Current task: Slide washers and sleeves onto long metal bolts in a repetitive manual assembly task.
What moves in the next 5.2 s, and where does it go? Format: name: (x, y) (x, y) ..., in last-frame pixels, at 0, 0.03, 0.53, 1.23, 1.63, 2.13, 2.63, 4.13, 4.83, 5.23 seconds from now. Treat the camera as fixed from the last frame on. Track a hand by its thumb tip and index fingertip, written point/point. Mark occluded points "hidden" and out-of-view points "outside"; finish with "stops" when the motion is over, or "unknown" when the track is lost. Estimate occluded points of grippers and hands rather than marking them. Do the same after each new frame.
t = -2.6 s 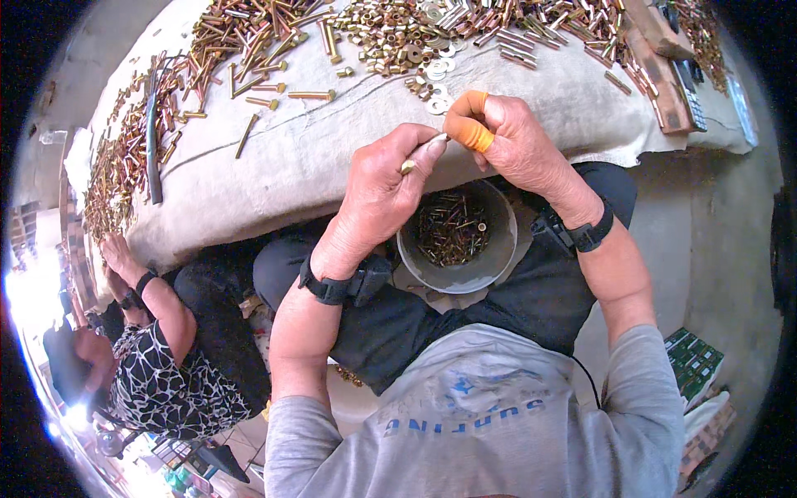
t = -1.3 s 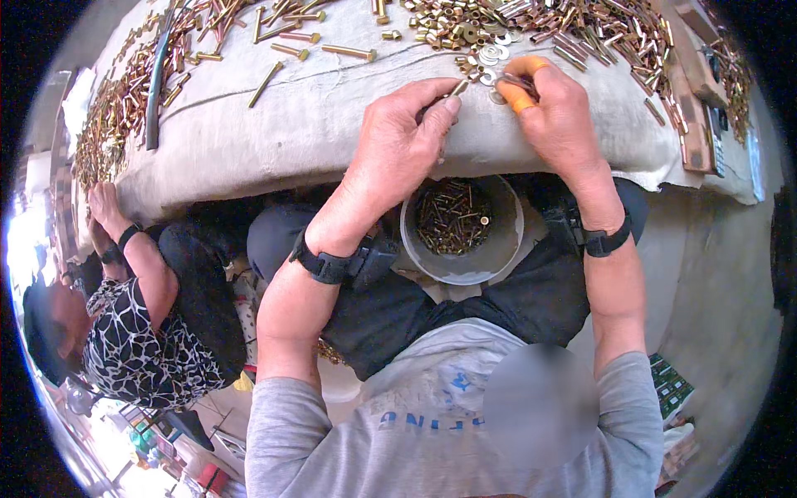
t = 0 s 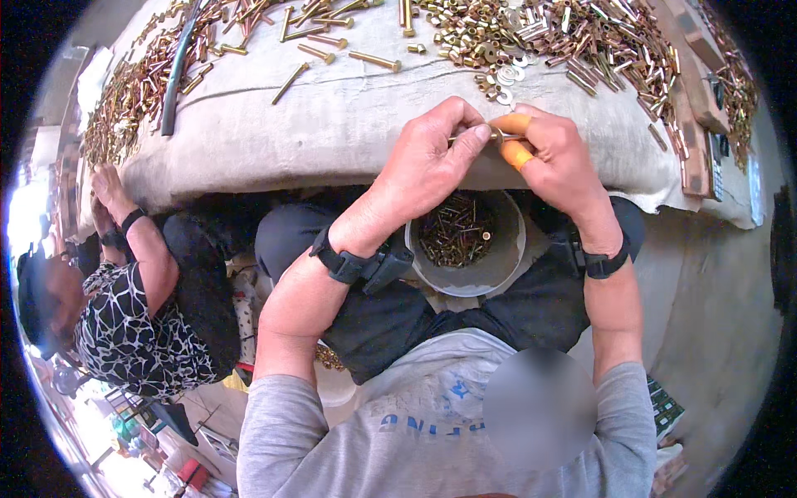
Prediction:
long brass hex bolt: (479, 136) (479, 136) (469, 128) (458, 115) (470, 126) (482, 138) (469, 105) (457, 97) (460, 111) (462, 118)
metal sleeve tube: (511, 137) (510, 137) (485, 127) (475, 108) (487, 121) (494, 137) (479, 99) (464, 94) (466, 107) (470, 116)
small brass cone nut: hidden hidden hidden (502, 95) (502, 119) (506, 135) (493, 93) (472, 91) (473, 104) (476, 114)
left hand: (483, 126)/(478, 129) (483, 126)/(479, 130) (470, 102)/(484, 115) (471, 113)/(471, 120) (482, 127)/(479, 135) (488, 141)/(484, 140) (474, 117)/(470, 111) (452, 101)/(453, 115) (456, 120)/(455, 119) (459, 118)/(457, 132)
right hand: (506, 145)/(495, 126) (504, 147)/(493, 128) (501, 123)/(495, 112) (500, 110)/(502, 94) (501, 128)/(501, 111) (506, 121)/(507, 136) (527, 115)/(476, 145) (525, 124)/(482, 133) (532, 100)/(466, 105) (506, 112)/(486, 99)

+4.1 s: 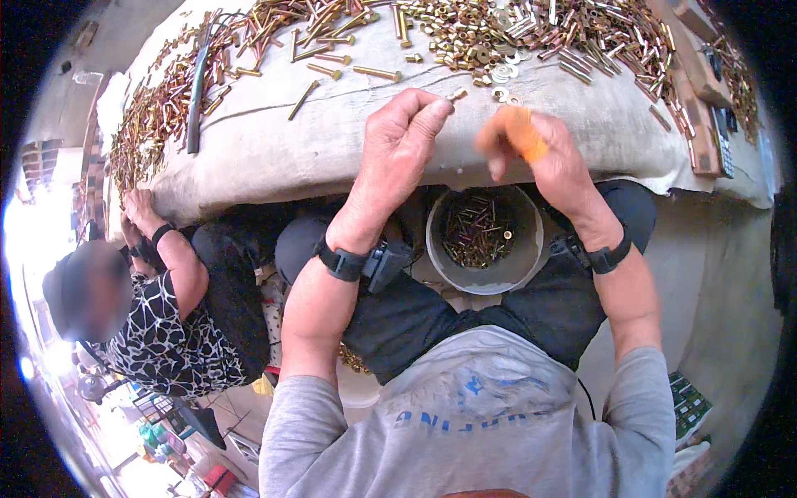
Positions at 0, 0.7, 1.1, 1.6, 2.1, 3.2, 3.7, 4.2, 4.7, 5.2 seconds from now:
long brass hex bolt: (448, 101) (453, 113) (456, 121) (489, 158) hidden hidden hidden hidden hidden hidden
long brass hex bolt: (376, 72) (376, 72) (376, 72) (376, 72) (380, 80) (429, 101) (467, 118) (462, 111) (470, 115) (474, 119)
metal sleeve tube: (455, 97) (459, 109) (463, 118) (496, 157) hidden hidden hidden hidden hidden hidden
metal sleeve tube: hidden hidden hidden hidden (554, 76) (533, 89) (493, 89) (512, 86) (507, 95) (506, 95)
flat metal washer: hidden hidden hidden (506, 110) (506, 110) (506, 110) (482, 115) (464, 111) (469, 119) (471, 122)
small brass cone nut: (462, 93) (465, 105) (468, 115) (507, 155) hidden hidden hidden hidden hidden hidden
left hand: (443, 105)/(448, 118) (450, 122)/(450, 122) (452, 120)/(454, 134) (487, 166)/(484, 154) (393, 76)/(373, 72) (421, 107)/(430, 105) (459, 112)/(473, 126) (451, 112)/(465, 128) (457, 116)/(469, 134) (461, 121)/(470, 136)
right hand: (510, 118)/(476, 132) (518, 95)/(461, 108) (495, 110)/(477, 100) (520, 111)/(520, 110) (546, 80)/(563, 73) (518, 95)/(525, 78) (494, 103)/(478, 98) (505, 92)/(489, 81) (514, 95)/(490, 89) (503, 101)/(483, 91)

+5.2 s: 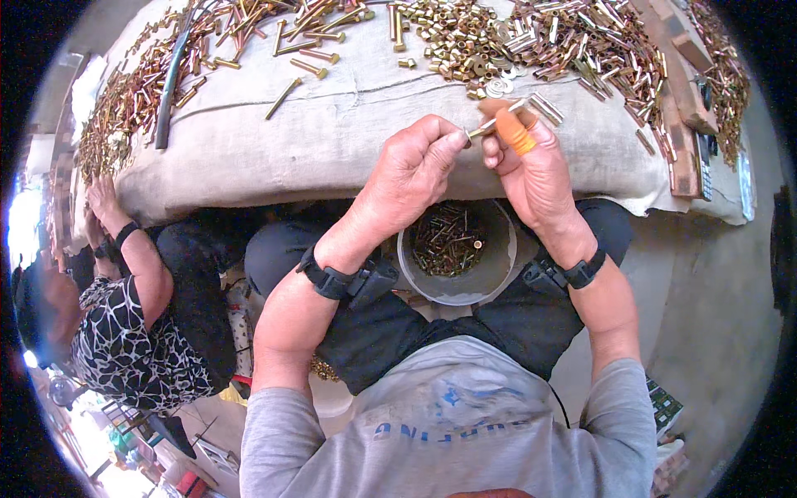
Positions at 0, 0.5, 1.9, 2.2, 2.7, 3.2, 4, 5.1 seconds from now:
long brass hex bolt: (472, 133) (472, 141) (448, 145) (454, 152) (449, 129) (430, 115) (460, 141) hidden
long dark brass bolt: (283, 98) (283, 98) (283, 98) (283, 98) (283, 98) (283, 98) (283, 98) (284, 82)
metal sleeve tube: (508, 112) (487, 140) (467, 142) (470, 149) (465, 123) (443, 110) (468, 137) hidden
small brass cone nut: hidden hidden (482, 139) (483, 146) (477, 119) (453, 105) (475, 135) hidden
left hand: (460, 135)/(465, 150) (462, 126)/(478, 133) (467, 148)/(463, 150) (470, 157)/(465, 157) (455, 138)/(449, 134) (445, 131)/(441, 125) (457, 143)/(453, 152) (300, 94)/(283, 77)
right hand: (506, 118)/(484, 105) (480, 138)/(469, 132) (491, 144)/(486, 125) (488, 142)/(487, 144) (505, 156)/(470, 191) (540, 110)/(472, 114) (485, 136)/(475, 124) (514, 124)/(494, 120)

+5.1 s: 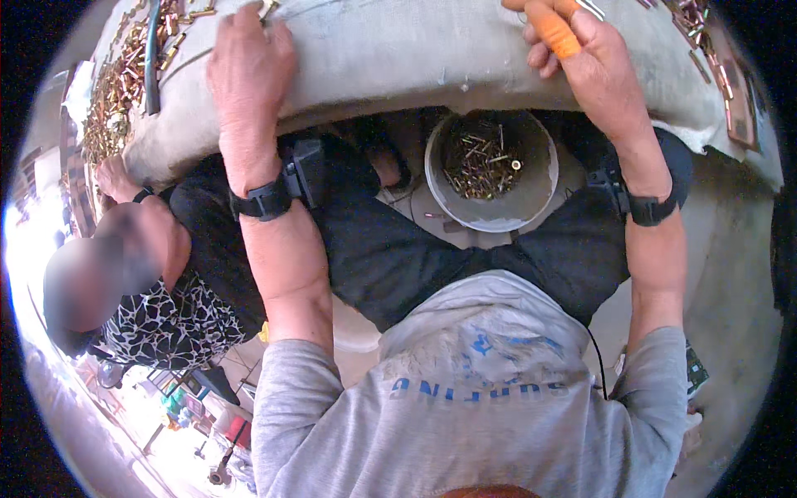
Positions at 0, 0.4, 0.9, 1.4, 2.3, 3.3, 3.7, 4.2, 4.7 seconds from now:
long dark brass bolt: (265, 10) (294, 11) hidden hidden (387, 2) (426, 3) (402, 15) (394, 15) (415, 22)
long copper-tinted hex bolt: outside outside hidden hidden outside (481, 6) (466, 3) (471, 9) (469, 26)
long copper-tinted hex bolt: outside outside outside outside outside outside (410, 1) outside (416, 9)
metal sleeve tube: (588, 9) (588, 9) (588, 9) (576, 9) (536, 21) outside outside outside (482, 31)
metal sleeve tube: (595, 6) (595, 6) (595, 6) (586, 3) hidden hidden hidden hidden outside
flat metal washer: hidden (533, 18) (533, 18) (533, 18) (523, 17) outside outside outside hidden
left hand: (284, 17)/(264, 6) (281, 23)/(283, 9) outside (264, 40)/(257, 33) outside (482, 10)/(486, 13) (457, 10)/(463, 15) (453, 5)/(466, 17) (464, 15)/(488, 26)
right hand: (544, 16)/(519, 14) (541, 36)/(524, 28) (555, 29)/(541, 18) (574, 10)/outside (530, 24)/(540, 12) outside outside outside (490, 31)/(481, 7)

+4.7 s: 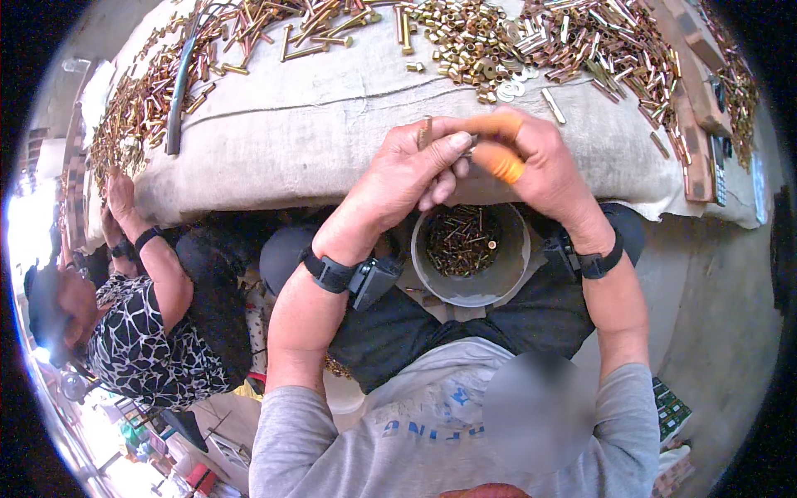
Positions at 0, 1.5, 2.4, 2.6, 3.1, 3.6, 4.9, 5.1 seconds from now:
long dark brass bolt: (423, 134) (446, 164) (438, 150) (436, 146) (428, 146) (417, 143) (444, 144) (439, 138)
long copper-tinted hex bolt: (466, 142) (469, 148) (450, 103) (447, 101) (472, 134) (467, 130) hidden hidden
long copper-tinted hex bolt: (428, 128) (451, 157) (441, 142) (438, 138) (435, 139) (424, 137) (473, 142) (476, 137)
metal sleeve tube: (474, 141) (480, 145) (459, 106) (453, 96) (481, 133) (476, 127) hidden hidden
metal sleeve tube: (553, 106) (553, 106) (553, 106) (553, 106) (553, 106) (553, 106) (528, 91) (542, 93)
small brass cone nut: hidden (493, 142) (467, 102) (459, 91) (485, 131) (482, 125) hidden hidden
left hand: (464, 132)/(480, 137) (476, 154)/(473, 147) (449, 138)/(455, 109) (442, 136)/(448, 101) (476, 140)/(478, 143) (465, 141)/(466, 142) (477, 151)/(477, 141) (479, 142)/(479, 137)
right hand: (482, 145)/(477, 122) (492, 132)/(492, 133) (544, 106)/(478, 111) (526, 109)/(468, 114) (498, 128)/(487, 115) (496, 135)/(493, 138) (520, 94)/(533, 87) (529, 98)/(535, 88)

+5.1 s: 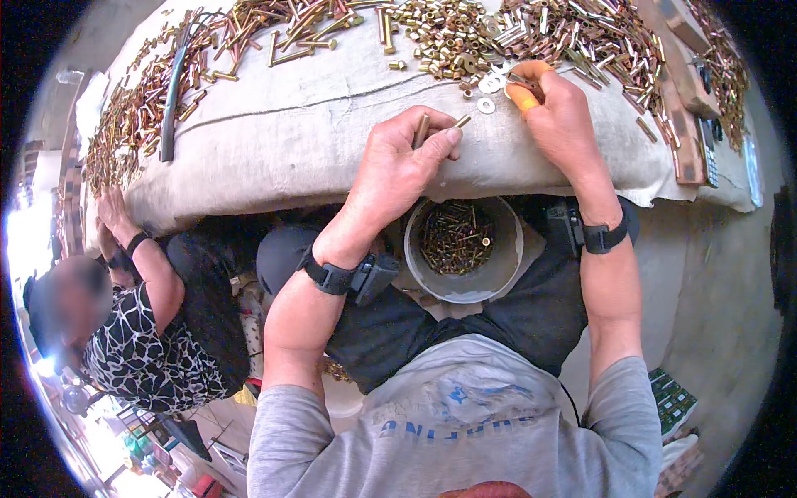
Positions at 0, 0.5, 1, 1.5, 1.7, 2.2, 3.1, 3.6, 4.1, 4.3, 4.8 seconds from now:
long dark brass bolt: (420, 132) (427, 129) (421, 138) (414, 136) (412, 135) (405, 134) (413, 135) (403, 137) (415, 133) stops
long copper-tinted hex bolt: (455, 128) (471, 126) (460, 129) (454, 143) (447, 125) (449, 125) (447, 134) (441, 133) (446, 128) (448, 131) (452, 134)
metal sleeve tube: (519, 82) (499, 95) (490, 126) (478, 142) (483, 116) (485, 110) (469, 126) (454, 128) stops
flat metal washer: (494, 82) (480, 126) (463, 129) (462, 142) (446, 127) hidden hidden hidden hidden hidden hidden
left hand: (458, 133)/(459, 129) (463, 124)/(469, 136) (452, 131)/(451, 138) (448, 134)/(452, 136) (437, 115)/(447, 118) (445, 129)/(449, 125) (445, 127)/(462, 134) (442, 129)/(458, 128) (447, 129)/(450, 136) (449, 133)/(451, 141) (447, 137)/(452, 147)
right hand: (508, 89)/(515, 79) (494, 109)/(475, 108) (487, 133)/(473, 118) (478, 155)/(464, 133) (483, 131)/(477, 120) (489, 114)/(477, 105) (470, 134)/(459, 126) (466, 91)/(483, 87) (477, 125)/(469, 112) (476, 124)/(469, 113) (476, 124)/(473, 120)

